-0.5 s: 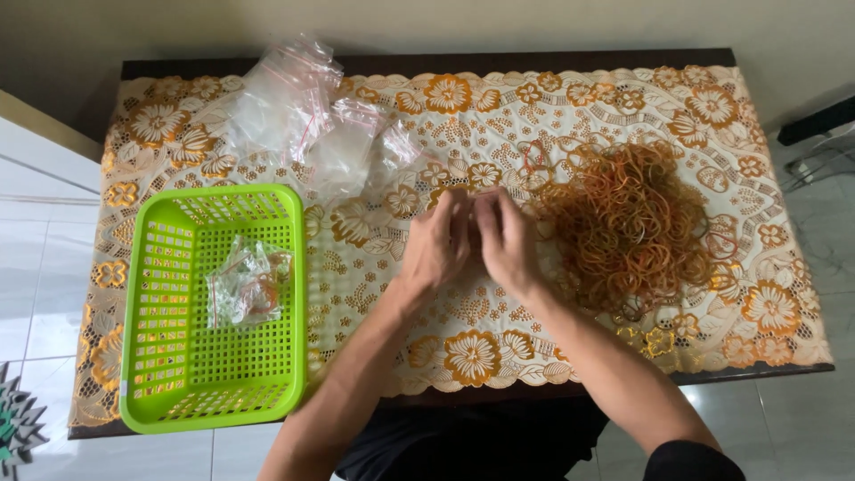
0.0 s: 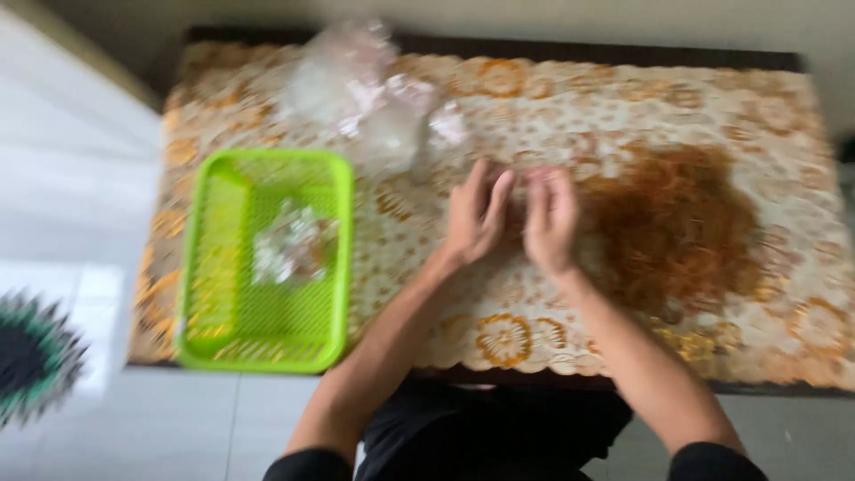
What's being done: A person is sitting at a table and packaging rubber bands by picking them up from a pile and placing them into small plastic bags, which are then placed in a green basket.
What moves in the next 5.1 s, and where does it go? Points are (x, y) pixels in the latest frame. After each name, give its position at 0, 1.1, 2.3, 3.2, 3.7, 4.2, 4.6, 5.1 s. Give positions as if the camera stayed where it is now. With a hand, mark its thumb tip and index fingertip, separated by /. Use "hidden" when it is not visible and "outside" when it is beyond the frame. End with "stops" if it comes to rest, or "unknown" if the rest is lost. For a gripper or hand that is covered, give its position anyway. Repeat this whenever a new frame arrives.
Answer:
small clear zip bag: hidden (331, 116) (496, 183) (510, 177) (524, 170) (530, 197) (528, 196) (522, 192)
left hand: (501, 178)/(497, 184) (402, 155)/(414, 153) (510, 194)/(501, 181) (514, 200)/(504, 191) (507, 196)/(507, 178) (518, 218)/(536, 173) (529, 219)/(536, 168) (521, 207)/(525, 167)
right hand: (532, 180)/(523, 181) (332, 103)/(321, 94) (510, 189)/(506, 188) (518, 190)/(518, 184) (532, 192)/(524, 185) (548, 189)/(542, 183) (543, 185)/(538, 175) (541, 188)/(537, 178)

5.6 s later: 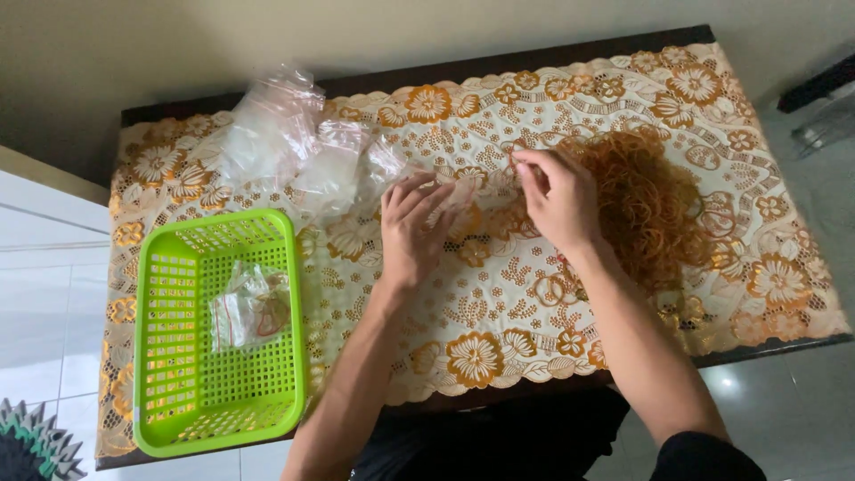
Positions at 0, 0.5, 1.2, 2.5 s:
right hand: (521, 167)/(511, 156) (526, 175)/(524, 170) (520, 166)/(517, 162) (509, 180)/(514, 185)

